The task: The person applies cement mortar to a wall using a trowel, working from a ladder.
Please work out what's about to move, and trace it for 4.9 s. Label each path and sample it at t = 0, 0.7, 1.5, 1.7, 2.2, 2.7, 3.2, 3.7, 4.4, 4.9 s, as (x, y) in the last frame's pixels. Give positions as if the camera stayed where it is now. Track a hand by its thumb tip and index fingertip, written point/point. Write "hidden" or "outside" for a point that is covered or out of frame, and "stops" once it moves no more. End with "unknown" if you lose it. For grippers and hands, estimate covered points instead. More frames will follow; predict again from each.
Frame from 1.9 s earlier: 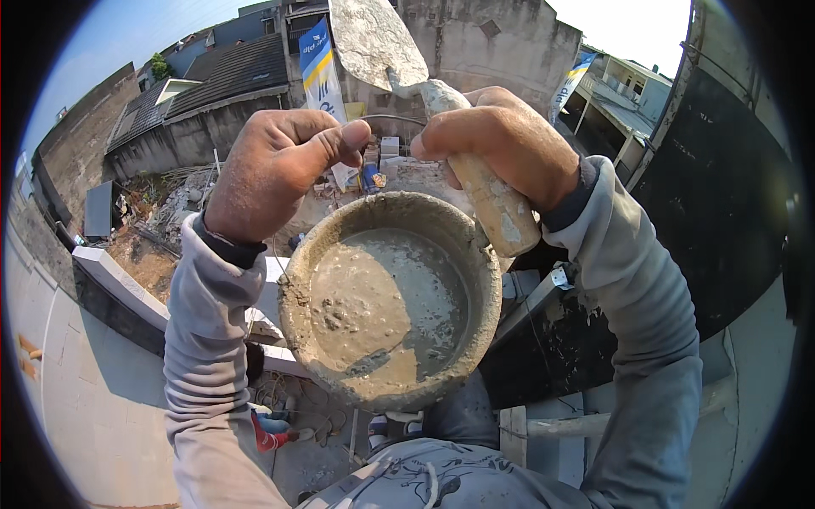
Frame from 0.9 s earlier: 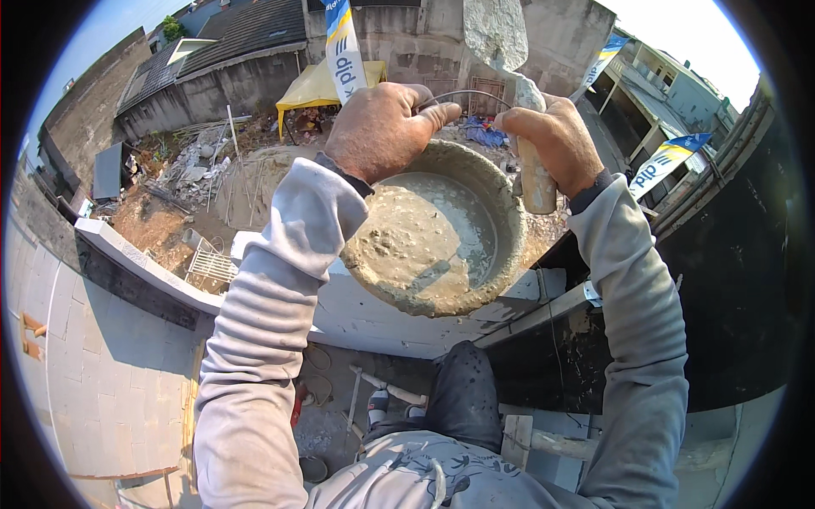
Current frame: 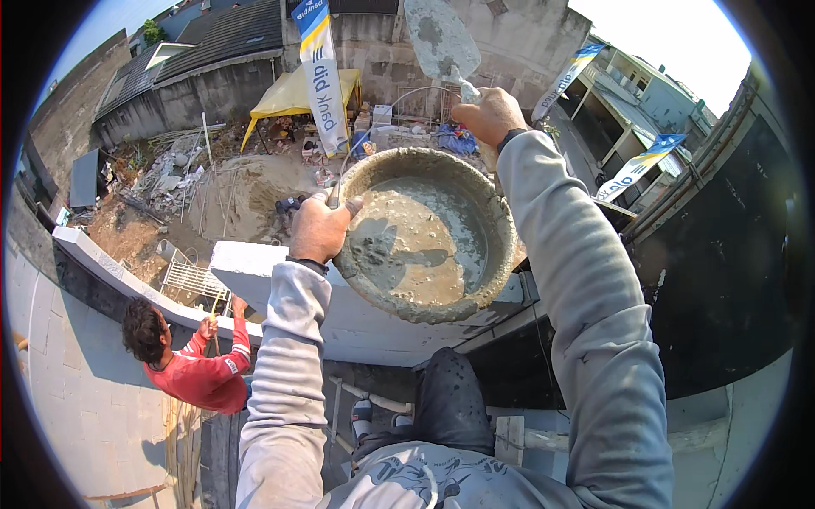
wooden-handled trowel: (453, 70) (478, 255) (438, 264) (452, 266) (510, 276) (579, 250) (596, 242) (572, 261) (443, 256) (429, 256)
left hand: (353, 203)/(339, 199) (365, 192)/(344, 193) (358, 188)/(339, 201) (359, 186)/(342, 200) (354, 195)/(341, 200) (347, 201)/(340, 202) (340, 198)/(333, 198) (348, 199)/(340, 199) (360, 204)/(344, 201) (356, 205)/(340, 205)
right hand: (457, 111)/(469, 110) (532, 264)/(533, 242) (469, 291)/(483, 274) (484, 300)/(500, 284) (537, 335)/(555, 326) (581, 306)/(581, 312) (584, 272)/(574, 280) (563, 302)/(560, 309) (468, 277)/(480, 271) (462, 276)/(478, 262)

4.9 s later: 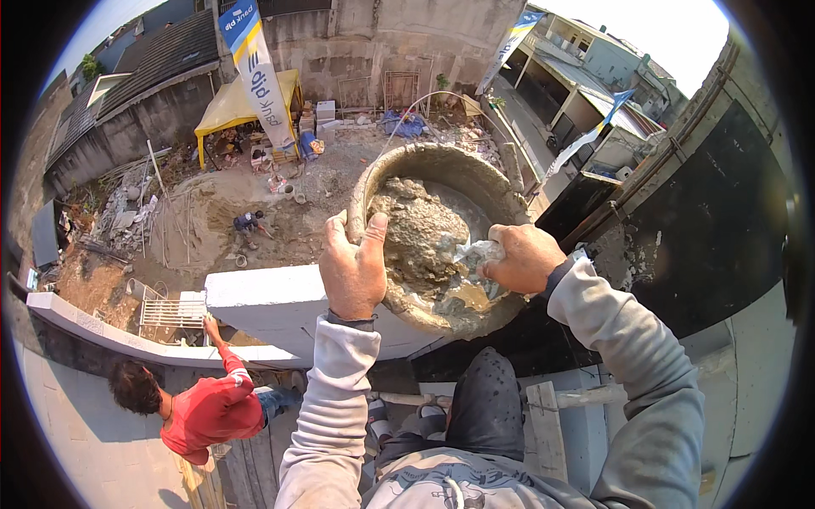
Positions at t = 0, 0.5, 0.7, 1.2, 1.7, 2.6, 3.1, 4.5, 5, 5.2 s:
wooden-handled trowel: (453, 252) (512, 244) (557, 229) (594, 216) (590, 198) (471, 277) (457, 275) (600, 235) (487, 210) (472, 251)
left hand: (381, 213)/(356, 215) (371, 210)/(355, 212) (365, 210)/(353, 210) (356, 213)/(343, 209) (369, 210)/(354, 209) (377, 208)/(353, 212) (377, 207)/(357, 211) (354, 210)/(348, 209) (374, 210)/(357, 211) (375, 212)/(357, 211)
right hand: (492, 267)/(500, 250) (548, 281)/(555, 268) (574, 273)/(577, 276) (586, 239)/(577, 249) (600, 248)/(604, 239) (503, 291)/(502, 267) (494, 302)/(500, 279) (615, 268)/(610, 271) (525, 230)/(521, 215) (505, 258)/(500, 243)

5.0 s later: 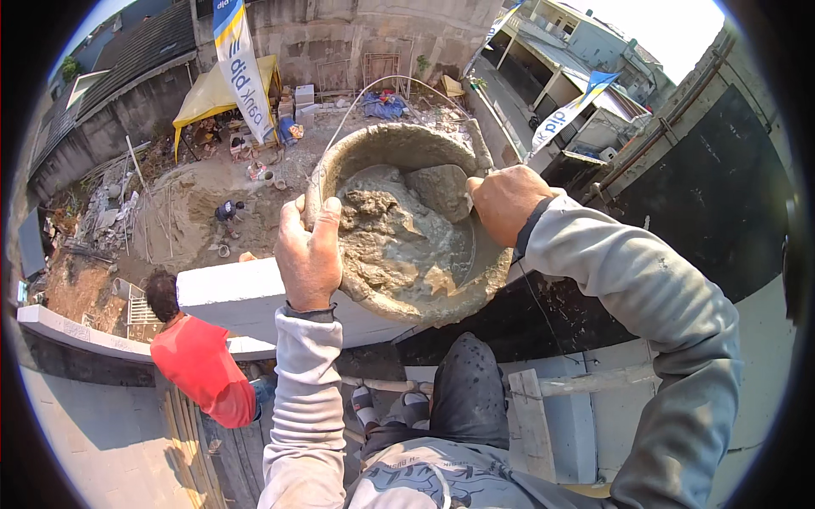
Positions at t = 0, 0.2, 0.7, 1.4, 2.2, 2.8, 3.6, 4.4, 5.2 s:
wooden-handled trowel: (457, 195) (442, 238) (436, 264) (432, 251) (582, 212) (583, 201) (445, 224) (433, 279) (473, 251)
left hand: (333, 200)/(317, 201) (334, 202)/(317, 201) (332, 211)/(317, 207) (332, 210)/(319, 205) (315, 206)/(312, 201) (309, 206)/(306, 201) (333, 221)/(317, 209) (330, 214)/(316, 207) (323, 212)/(314, 206)
right hand: (499, 216)/(494, 200) (477, 245)/(472, 229) (464, 273)/(464, 253) (465, 275)/(472, 249) (595, 238)/(585, 247) (590, 226)/(580, 235) (488, 220)/(479, 209) (473, 283)/(468, 269) (512, 286)/(513, 276)

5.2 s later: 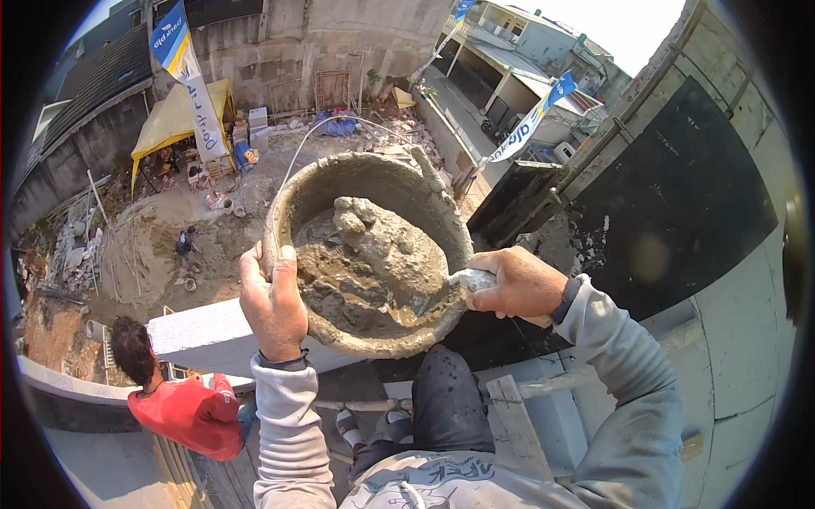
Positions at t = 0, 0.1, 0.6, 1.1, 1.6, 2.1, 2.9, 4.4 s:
wooden-handled trowel: (436, 272) (454, 265) (530, 212) (524, 219) (393, 207) (406, 237) (404, 276) (531, 205)
right hand: (478, 303)/(478, 291) (494, 299)/(493, 289) (520, 234)/(516, 237) (540, 261)/(543, 243) (420, 210)/(418, 200) (442, 239)/(431, 228) (441, 277)/(429, 266) (535, 225)/(526, 229)

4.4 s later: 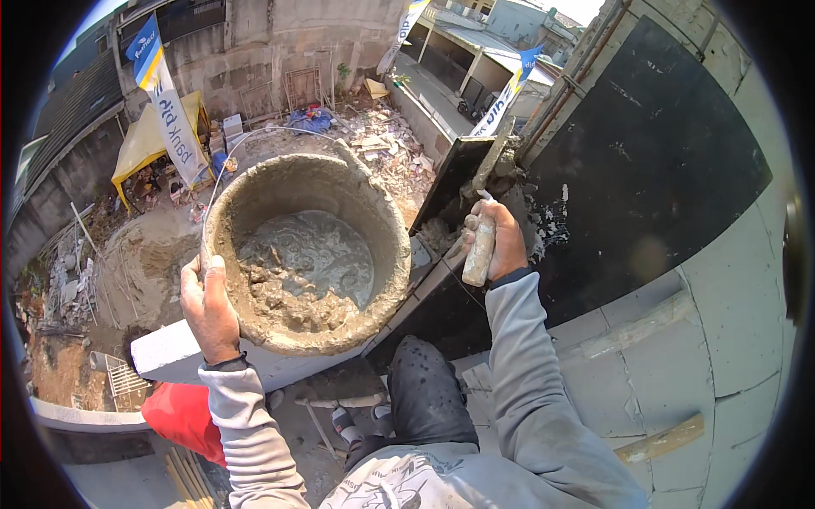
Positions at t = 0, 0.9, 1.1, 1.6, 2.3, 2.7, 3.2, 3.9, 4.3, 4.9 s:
mortar bucket with wire handle: (308, 253) (300, 257) (294, 260) (290, 259) (299, 254) (299, 251) (308, 249) (307, 252) (306, 250) (299, 253)
wooden-handled trowel: (481, 181) (340, 182) (333, 202) (336, 235) (351, 254) (345, 271) (394, 234) (409, 202) (356, 235) (350, 251)
left hand: (211, 257)/(209, 253) (227, 250)/(219, 249) (233, 242)/(226, 244) (228, 250)/(220, 247) (231, 248)/(221, 246) (225, 248)/(218, 248) stops
right hand: (488, 201)/(479, 207) (370, 182)/(368, 174) (362, 194)/(356, 188) (357, 232)/(356, 221) (379, 256)/(375, 238) (377, 277)/(381, 266) (424, 261)/(430, 265) (463, 229)/(466, 213) (397, 230)/(396, 226) (381, 249)/(380, 240)

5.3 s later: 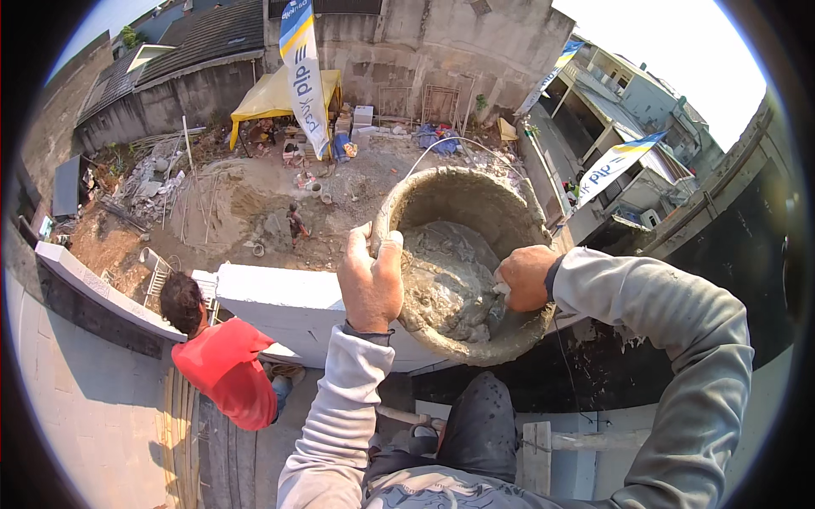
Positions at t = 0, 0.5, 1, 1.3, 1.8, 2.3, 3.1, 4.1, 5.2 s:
wooden-handled trowel: (490, 290) (488, 287) (491, 286) (504, 292) (598, 275) (612, 284) (552, 316) (556, 310) (547, 304)
left hand: (392, 232)/(378, 225) (392, 234)/(380, 227) (392, 230)/(378, 225) (392, 230)/(380, 225) (375, 224)/(369, 219) (371, 223)/(366, 219) (369, 225)/(365, 220) (372, 229)/(368, 220) (357, 238)/(356, 221)
right hand: (517, 297)/(514, 287) (515, 296)/(512, 284) (528, 299)/(521, 286) (536, 314)/(532, 303) (603, 308)/(600, 314) (610, 300)/(604, 304) (554, 331)/(548, 341) (560, 315)/(550, 320) (536, 324)/(523, 326)

